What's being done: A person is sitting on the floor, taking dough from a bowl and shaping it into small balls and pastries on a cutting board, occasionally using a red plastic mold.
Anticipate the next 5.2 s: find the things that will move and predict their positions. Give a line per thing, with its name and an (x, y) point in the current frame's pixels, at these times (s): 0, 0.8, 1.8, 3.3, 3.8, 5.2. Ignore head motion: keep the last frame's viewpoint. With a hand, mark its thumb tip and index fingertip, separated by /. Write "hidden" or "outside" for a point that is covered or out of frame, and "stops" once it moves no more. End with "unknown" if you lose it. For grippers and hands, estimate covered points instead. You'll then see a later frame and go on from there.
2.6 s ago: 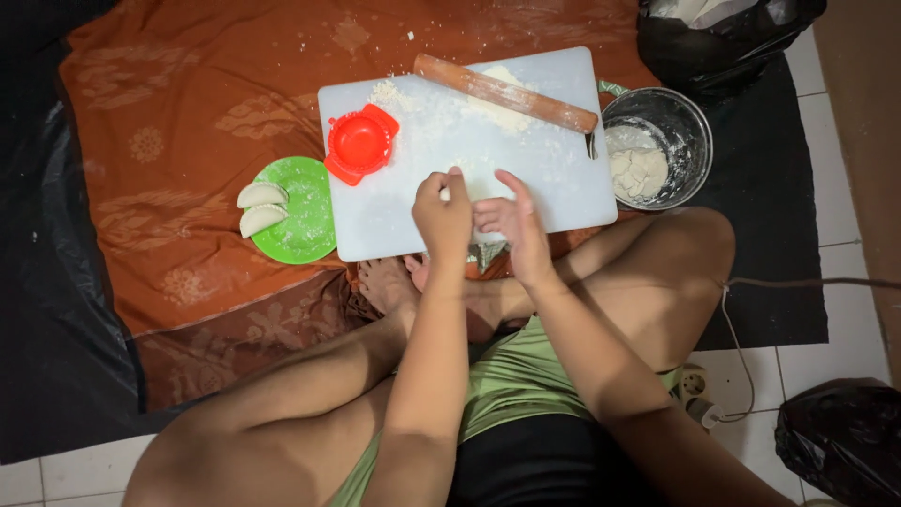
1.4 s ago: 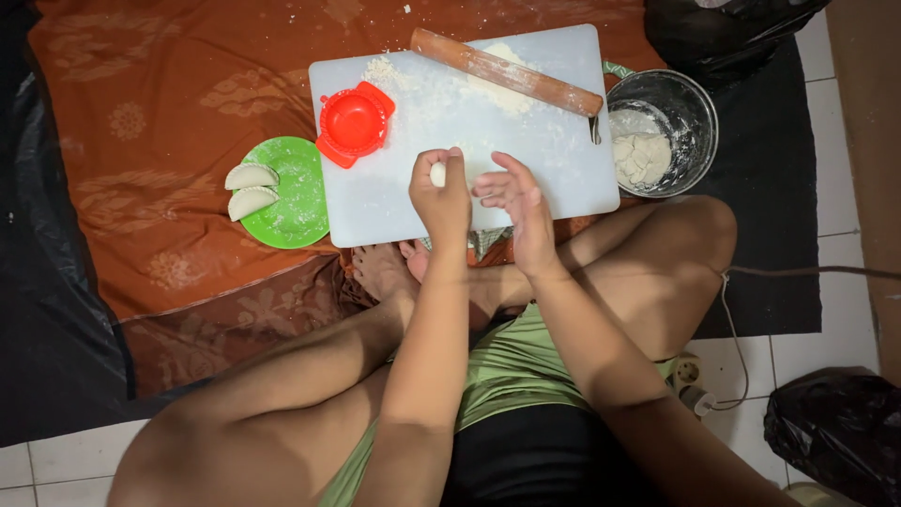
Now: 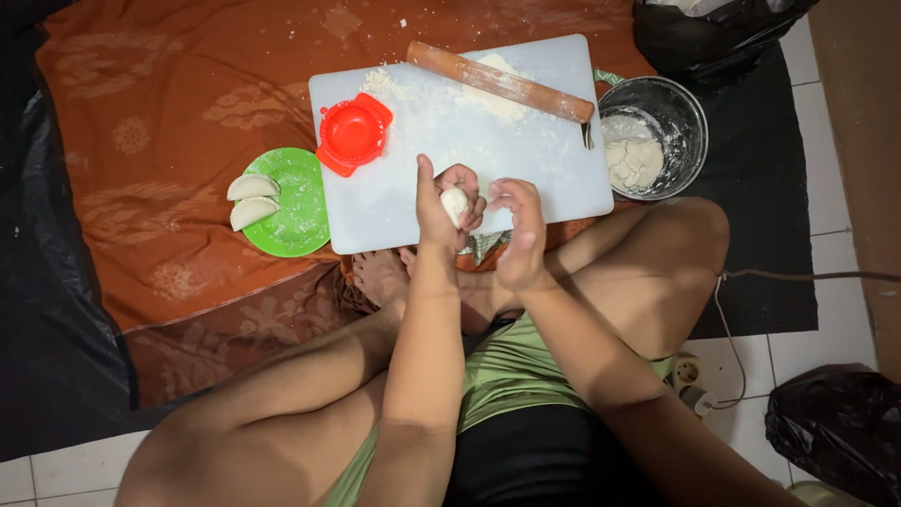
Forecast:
small white dough ball: (455, 204) (489, 177) (526, 193) hidden (534, 201) (512, 179)
left hand: (413, 157)/(472, 184) (503, 172)/(498, 155) (495, 154)/(516, 157) (452, 159)/(462, 187) (510, 158)/(509, 177) (511, 164)/(494, 148)
right hand: (540, 238)/(497, 182) (540, 175)/(517, 162) (549, 161)/(546, 162) (529, 188)/(503, 176) (515, 181)/(517, 207) (554, 171)/(523, 160)

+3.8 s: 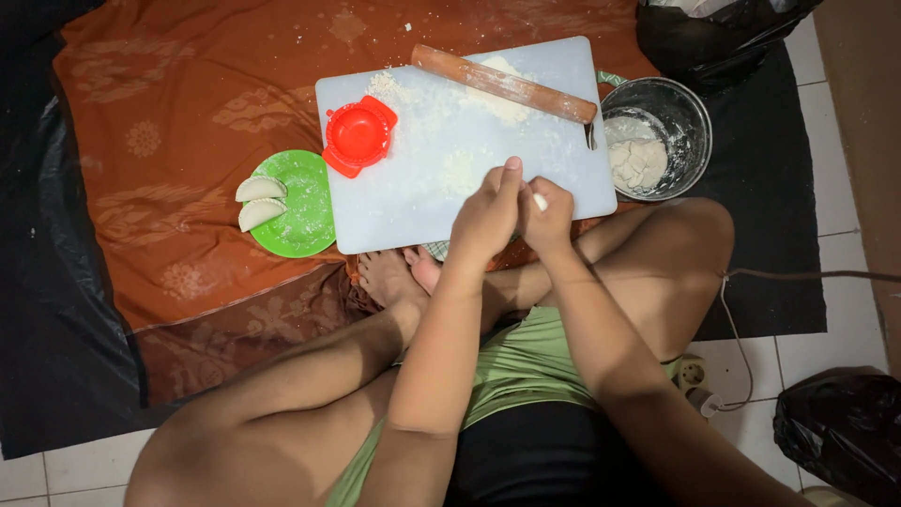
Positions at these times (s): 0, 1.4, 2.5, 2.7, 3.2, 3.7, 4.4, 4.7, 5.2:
small white dough ball: (539, 203) (517, 181) (539, 197) (463, 193) (473, 191) (483, 189) (548, 208) (500, 183) (514, 192)
left hand: (515, 159)/(513, 179) (515, 165)/(499, 150) (528, 172)/(520, 170) (471, 168)/(480, 191) (515, 160)/(506, 167) (496, 185)/(493, 170) (501, 159)/(490, 164) (514, 167)/(506, 163) (474, 159)/(481, 171)
right hand: (520, 182)/(521, 209) (559, 173)/(528, 162) (577, 168)/(543, 179) (543, 182)/(515, 160) (538, 187)/(510, 180) (551, 171)/(524, 151) (570, 157)/(550, 203) (557, 174)/(513, 162) (517, 212)/(487, 182)

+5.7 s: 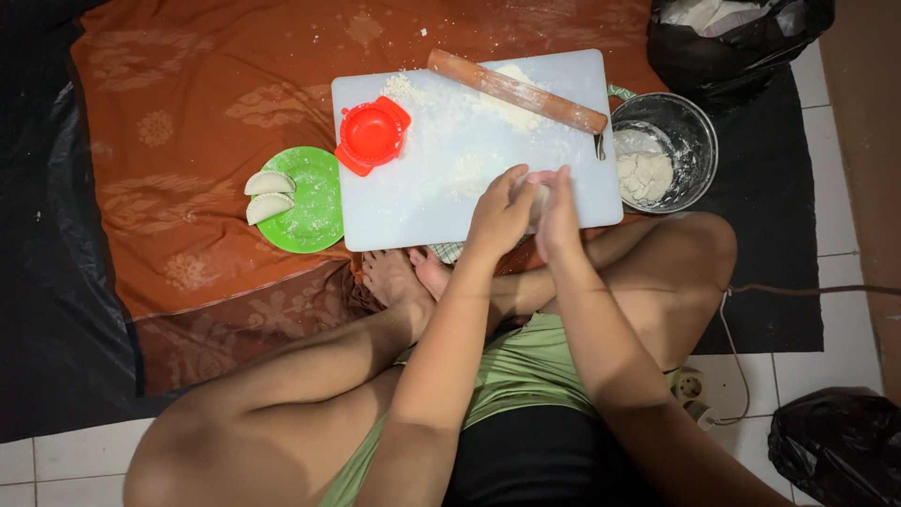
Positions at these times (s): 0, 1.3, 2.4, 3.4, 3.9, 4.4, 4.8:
small white dough ball: (536, 200) (486, 179) (489, 137) (509, 151) (519, 157) (486, 160) hidden
left hand: (532, 177)/(523, 172) (498, 166)/(492, 159) (380, 156)/(424, 162) (330, 161)/(365, 159) (326, 163)/(358, 161) (334, 163)/(365, 163) (322, 163)/(358, 161)
right hand: (571, 166)/(537, 179) (545, 198)/(512, 163) (467, 148)/(484, 155) (426, 210)/(415, 195) (514, 162)/(512, 152) (485, 162)/(476, 150) (424, 203)/(417, 204)

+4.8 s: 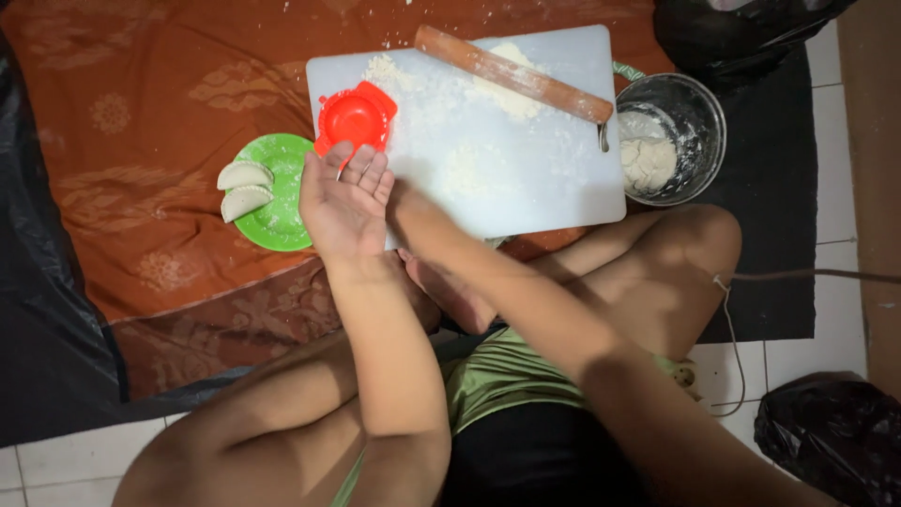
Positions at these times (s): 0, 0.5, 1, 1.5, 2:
left hand: (302, 155)/(342, 150) (306, 160)/(344, 155) (322, 159)/(355, 158) (370, 153)/(357, 155) (351, 151)/(340, 138)
right hand: (416, 195)/(408, 196) (532, 176)/(530, 152) (482, 166)/(480, 153) (457, 177)/(450, 145) (460, 168)/(463, 122)

